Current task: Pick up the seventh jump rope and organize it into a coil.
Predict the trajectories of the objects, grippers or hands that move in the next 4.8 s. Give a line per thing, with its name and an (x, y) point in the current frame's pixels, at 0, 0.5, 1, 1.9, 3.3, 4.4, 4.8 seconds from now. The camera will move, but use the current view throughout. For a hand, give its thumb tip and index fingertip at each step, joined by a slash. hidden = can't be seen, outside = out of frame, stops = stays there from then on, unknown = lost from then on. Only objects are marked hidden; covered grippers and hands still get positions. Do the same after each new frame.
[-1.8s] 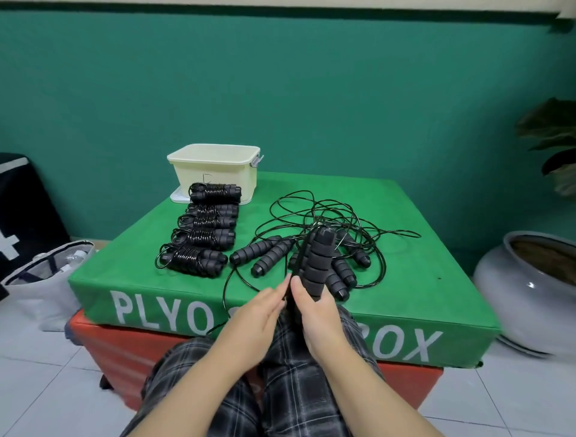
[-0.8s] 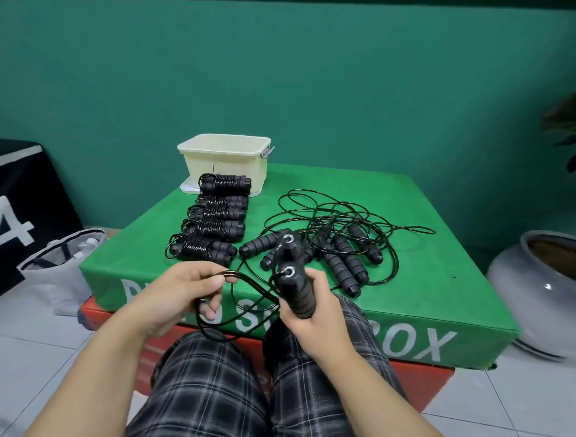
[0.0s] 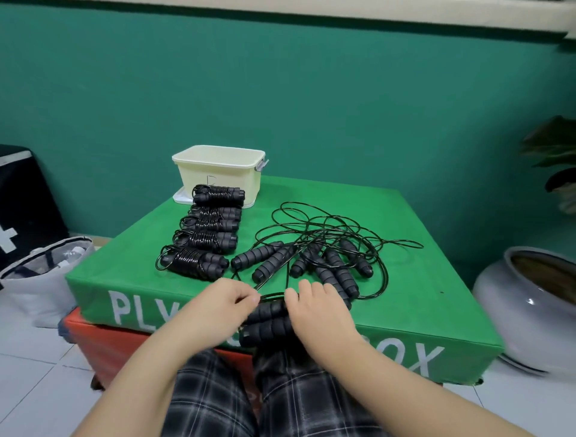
black jump rope with foam handles: (275, 322) (268, 280) (272, 285) (267, 286) (269, 285) (280, 266) (277, 270)
left hand: (259, 293)/(242, 314) (280, 284)/(285, 286) (284, 323)/(285, 320) (271, 291)/(273, 313) (273, 316)/(273, 335) (269, 285)/(278, 273) (261, 284)/(274, 280)
right hand: (309, 328)/(299, 316) (283, 292)/(293, 273) (284, 305)/(293, 277) (275, 319)/(284, 285) (275, 306)/(281, 289) (269, 297)/(294, 264) (286, 287)/(289, 273)

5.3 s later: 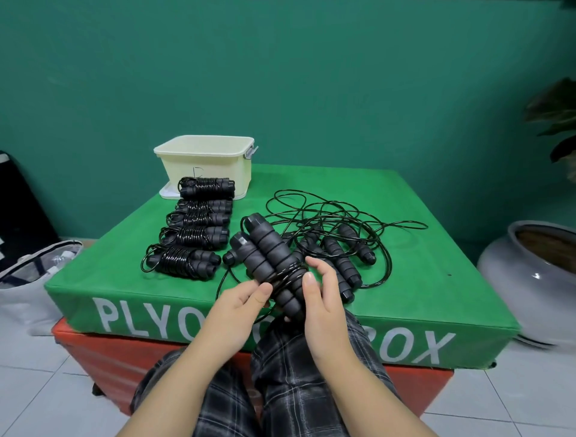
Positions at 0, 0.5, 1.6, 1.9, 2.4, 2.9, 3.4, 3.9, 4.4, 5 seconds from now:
black jump rope with foam handles: (274, 268) (275, 254) (274, 274) (271, 272) (267, 282) (277, 270) (274, 269) (267, 272) (278, 269) (274, 266)
left hand: (272, 277)/(261, 310) (266, 270)/(277, 268) (258, 293)/(262, 313) (267, 281)/(270, 305) (264, 293)/(256, 323) (262, 292)/(274, 295) (272, 276)/(266, 284) (270, 288)/(248, 316) (265, 290)/(275, 296) (269, 277)/(272, 294)
right hand: (299, 272)/(297, 259) (261, 300)/(285, 248) (270, 291)/(286, 257) (281, 284)/(285, 266) (269, 301)/(278, 263) (266, 297)/(294, 250) (280, 294)/(287, 271) (285, 281)/(282, 257) (271, 293)/(298, 245) (285, 288)/(289, 269)

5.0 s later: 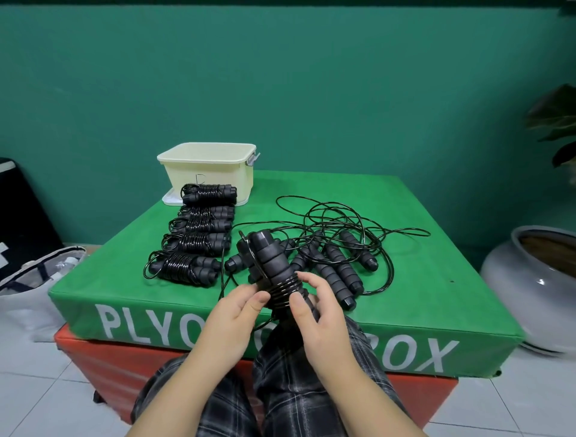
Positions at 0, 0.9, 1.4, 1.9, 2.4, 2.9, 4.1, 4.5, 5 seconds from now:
black jump rope with foam handles: (275, 273) (276, 279) (277, 277) (273, 277) (281, 278) (286, 275) (271, 286) (280, 284) (282, 281)
left hand: (271, 284)/(274, 302) (270, 299)/(277, 303) (268, 281)/(259, 286) (265, 290)/(240, 323) (272, 294)/(277, 292) (265, 291)/(276, 292) (267, 290)/(261, 307) (278, 292)/(274, 299) (255, 290)/(261, 289)
right hand: (286, 296)/(290, 276) (268, 305)/(298, 256) (293, 296)/(293, 274) (292, 289)/(287, 266) (264, 306)/(289, 268) (277, 296)/(294, 256) (288, 293)/(282, 267) (261, 309)/(295, 260) (270, 304)/(286, 264)

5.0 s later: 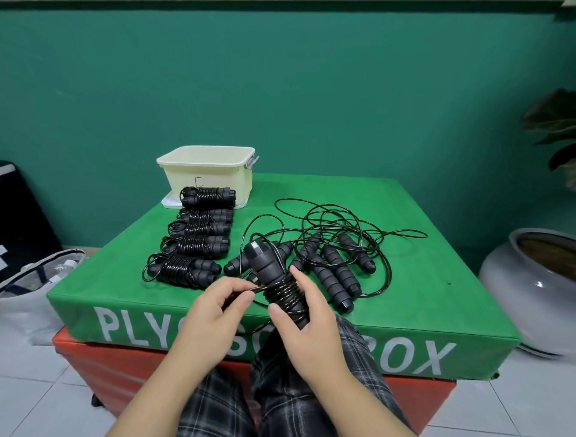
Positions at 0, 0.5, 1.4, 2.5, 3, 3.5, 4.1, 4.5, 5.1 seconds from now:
black jump rope with foam handles: (279, 284) (274, 289) (289, 282) (268, 296) (264, 297) (270, 293) (265, 296) (282, 288) (294, 283)
left hand: (253, 292)/(259, 291) (264, 285)/(266, 303) (282, 298)/(286, 305) (250, 305)/(260, 308) (250, 295)/(246, 322) (244, 287)/(249, 304) (252, 288)/(254, 316) (265, 291)/(274, 299) (261, 291)/(271, 293)
right hand: (268, 307)/(284, 266) (278, 302)/(280, 271) (269, 304)/(300, 262) (258, 325)/(273, 298) (263, 308)/(264, 272) (269, 308)/(271, 268) (282, 294)/(277, 278) (262, 313)/(295, 261) (273, 300)/(300, 265)

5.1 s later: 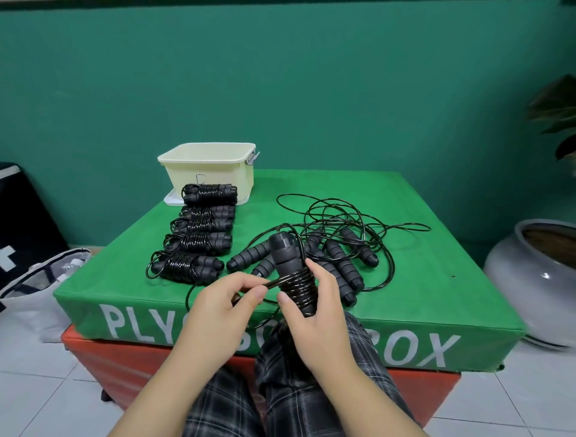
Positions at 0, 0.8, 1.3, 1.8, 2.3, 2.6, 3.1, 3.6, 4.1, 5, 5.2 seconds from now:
black jump rope with foam handles: (295, 278) (272, 297) (276, 290) (280, 289) (279, 292) (275, 294) (280, 284) (281, 288) (276, 290) (280, 295) (283, 292)
left hand: (263, 285)/(272, 288) (260, 283)/(238, 317) (266, 291)/(261, 309) (250, 298)/(250, 310) (253, 291)/(244, 298) (258, 290)/(267, 303) (261, 287)/(265, 305) (261, 290)/(265, 293) (247, 289)/(252, 288) (283, 290)/(290, 282) (283, 290)/(292, 283)
right hand: (275, 294)/(301, 260) (285, 290)/(280, 264) (251, 317)/(289, 255) (264, 313)/(280, 267) (265, 319)/(276, 269) (265, 318)/(274, 274) (276, 301)/(288, 254) (259, 310)/(290, 255) (265, 316)/(282, 267) (290, 291)/(293, 263) (272, 304)/(290, 263)

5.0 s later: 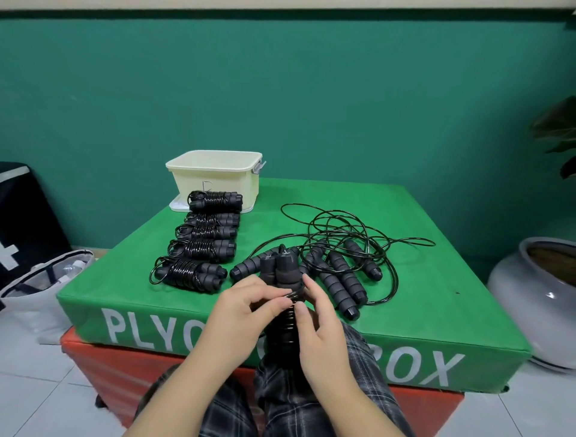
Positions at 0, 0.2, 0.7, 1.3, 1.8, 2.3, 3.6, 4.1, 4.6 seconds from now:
black jump rope with foam handles: (284, 306) (287, 303) (289, 299) (284, 304) (288, 303) (301, 304) (351, 324) (338, 352) (357, 343)
left hand: (287, 301)/(295, 294) (288, 301)/(297, 295) (287, 291)/(293, 293) (274, 290)/(270, 294) (283, 297)/(262, 311) (303, 293)/(277, 295) (372, 303)/(356, 285) (362, 315)/(327, 318) (365, 319)/(353, 303)
right hand: (294, 302)/(299, 275) (276, 315)/(296, 274) (275, 310)/(292, 275) (287, 309)/(300, 272) (268, 314)/(301, 263) (287, 313)/(292, 264) (406, 291)/(384, 295) (362, 316)/(382, 276) (373, 315)/(391, 278)

